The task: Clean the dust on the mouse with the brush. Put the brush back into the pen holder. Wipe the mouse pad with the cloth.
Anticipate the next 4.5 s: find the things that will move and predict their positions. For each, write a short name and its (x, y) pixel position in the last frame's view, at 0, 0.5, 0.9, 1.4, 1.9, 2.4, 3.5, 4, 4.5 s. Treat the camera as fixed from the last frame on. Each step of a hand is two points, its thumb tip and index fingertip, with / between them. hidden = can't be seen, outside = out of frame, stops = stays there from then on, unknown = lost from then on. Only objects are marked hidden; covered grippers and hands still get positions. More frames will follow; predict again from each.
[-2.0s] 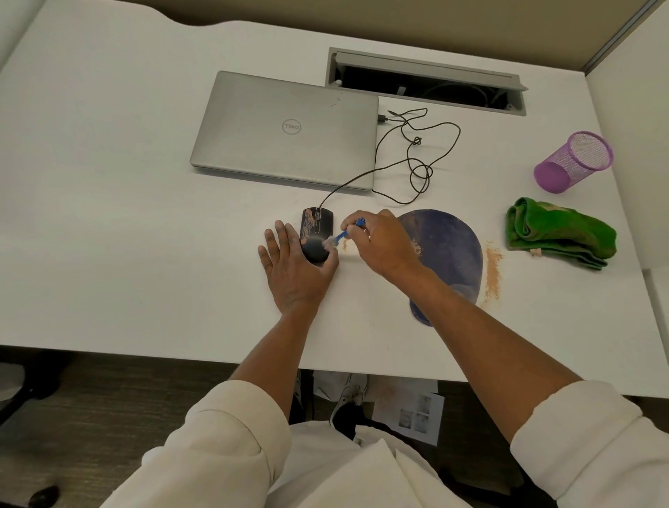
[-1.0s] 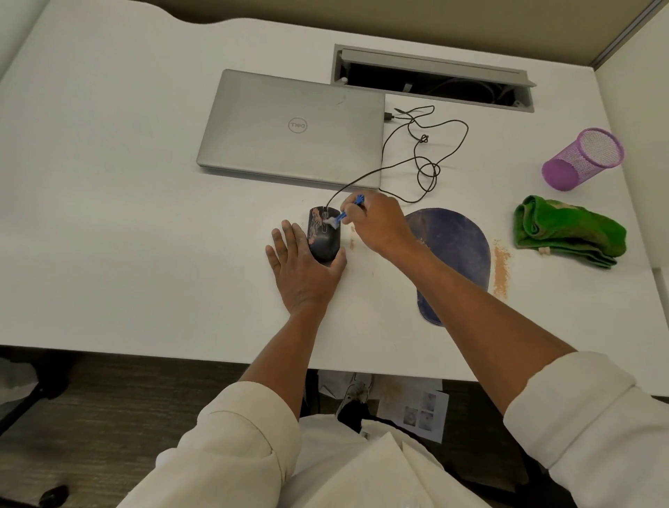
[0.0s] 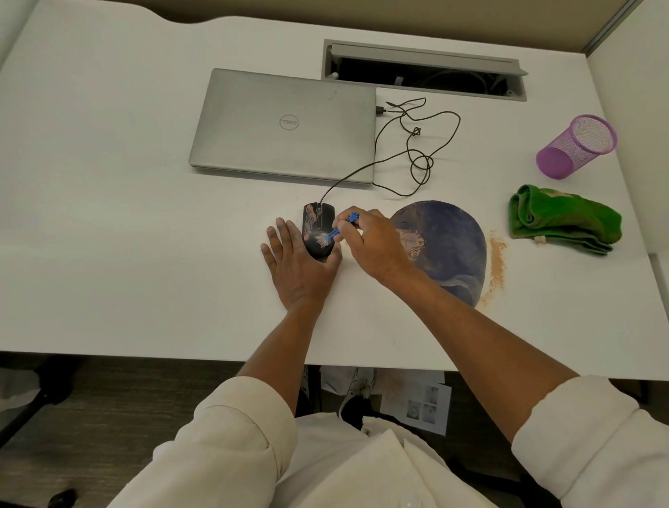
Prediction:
small blue brush: (339, 229) (365, 222) (393, 222) (473, 220) (561, 174) (628, 115) (583, 137) stops
left hand: (337, 245)/(283, 224) (340, 248)/(283, 223) (343, 248)/(301, 207) (424, 214)/(421, 181) (481, 198)/(475, 173) (502, 179)/(492, 147) (500, 178)/(487, 150) (580, 229)/(577, 197) (554, 254)/(565, 216)
right hand: (344, 221)/(337, 227) (373, 216)/(365, 219) (402, 211)/(395, 219) (485, 206)/(490, 211) (581, 159)/(596, 143) (657, 95)/(665, 73) (619, 169)/(640, 152) (588, 217)/(621, 211) (585, 222)/(602, 236)

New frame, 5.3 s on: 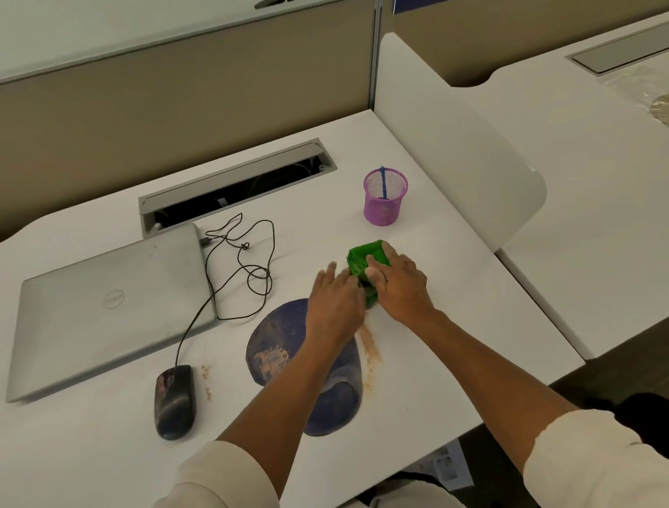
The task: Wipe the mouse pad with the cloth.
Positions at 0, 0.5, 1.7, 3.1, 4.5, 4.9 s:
green cloth: (368, 267) (375, 268) (294, 315) (279, 316) (265, 338) (284, 365)
left hand: (357, 289)/(353, 280) (368, 298)/(366, 265) (298, 397)/(241, 367) (305, 399)/(244, 367) (311, 414)/(243, 367) (308, 414)/(242, 367)
right hand: (370, 269)/(370, 259) (373, 273)/(391, 268) (301, 344)/(289, 306) (288, 328)/(271, 308) (268, 353)/(269, 340) (286, 394)/(275, 370)

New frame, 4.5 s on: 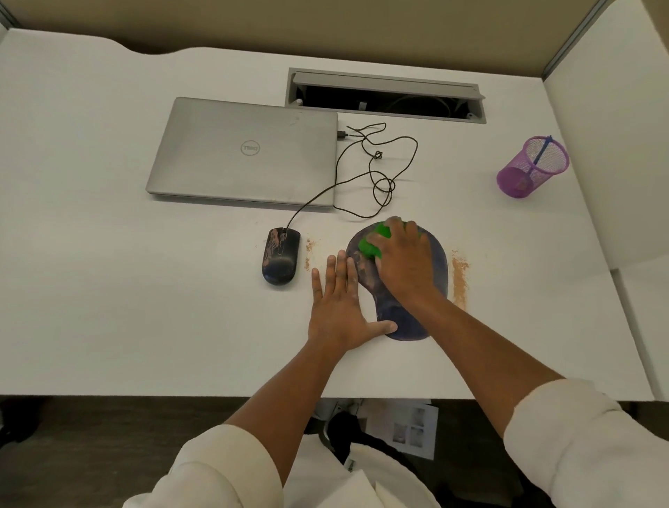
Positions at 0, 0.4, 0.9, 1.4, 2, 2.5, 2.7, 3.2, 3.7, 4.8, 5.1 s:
green cloth: (376, 241) (382, 272) (372, 229) (387, 276) (378, 271) (376, 232) (379, 267) (378, 259) (386, 253) (388, 256) (379, 268)
right hand: (376, 254)/(376, 245) (375, 295)/(371, 272) (371, 239)/(370, 234) (397, 283)/(384, 277) (385, 287)/(371, 283) (379, 245)/(370, 230) (380, 284)/(371, 268) (376, 278)/(367, 262) (386, 269)/(374, 260) (385, 281)/(381, 250) (372, 283)/(368, 265)

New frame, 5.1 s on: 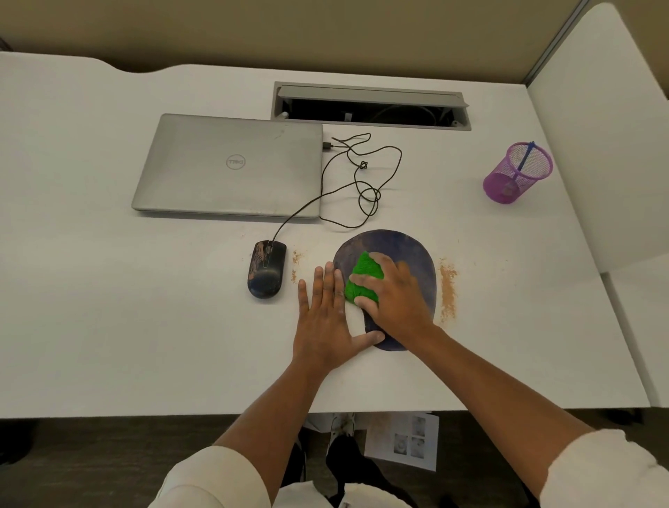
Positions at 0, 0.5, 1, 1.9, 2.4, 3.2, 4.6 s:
green cloth: (366, 278) (360, 257) (346, 243) (370, 226) (378, 231) (367, 279) (417, 257)
right hand: (358, 294)/(355, 275) (355, 278)/(354, 258) (343, 258)/(344, 244) (364, 242)/(365, 228) (375, 243)/(374, 226) (362, 298)/(361, 275) (413, 272)/(409, 254)

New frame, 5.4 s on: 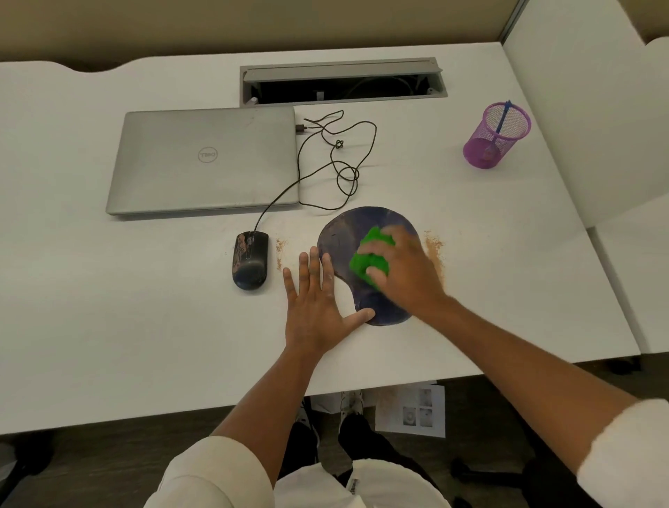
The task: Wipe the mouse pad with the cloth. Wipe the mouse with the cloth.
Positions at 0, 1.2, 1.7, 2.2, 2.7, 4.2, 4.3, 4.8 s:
green cloth: (372, 256) (352, 233) (365, 253) (366, 241) (350, 234) (248, 209) (245, 210) (235, 232)
left hand: (370, 305)/(322, 254) (369, 302)/(329, 252) (369, 303)/(329, 252) (369, 303)/(330, 253) (333, 305)/(297, 262) (263, 271)/(220, 256) stops
right hand: (372, 270)/(362, 250) (352, 242)/(347, 226) (364, 266)/(357, 250) (365, 252)/(360, 235) (343, 236)/(343, 215) (253, 221)/(243, 210) (248, 221)/(239, 211) (241, 242)/(228, 239)

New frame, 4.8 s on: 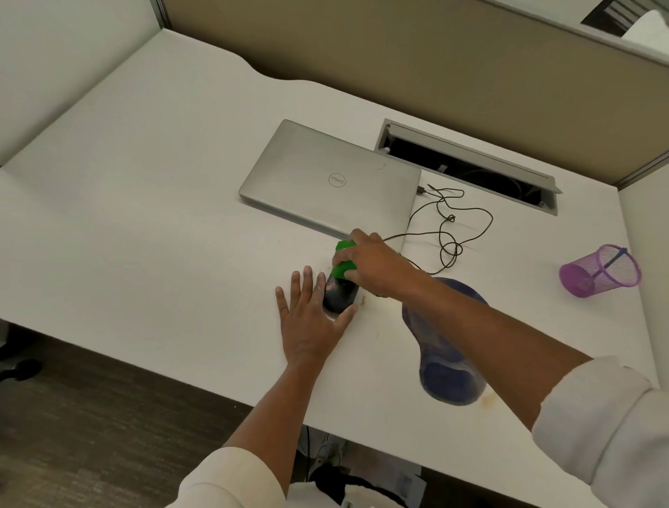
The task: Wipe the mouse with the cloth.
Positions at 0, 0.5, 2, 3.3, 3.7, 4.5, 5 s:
green cloth: (345, 259) (334, 259) (338, 264) (348, 304) (355, 245) (363, 255) (348, 259)
right hand: (347, 270)/(335, 262) (341, 276)/(333, 247) (338, 288)/(328, 255) (367, 308)/(336, 300) (373, 262)/(359, 231) (380, 270)/(358, 239) (325, 274)/(315, 270)

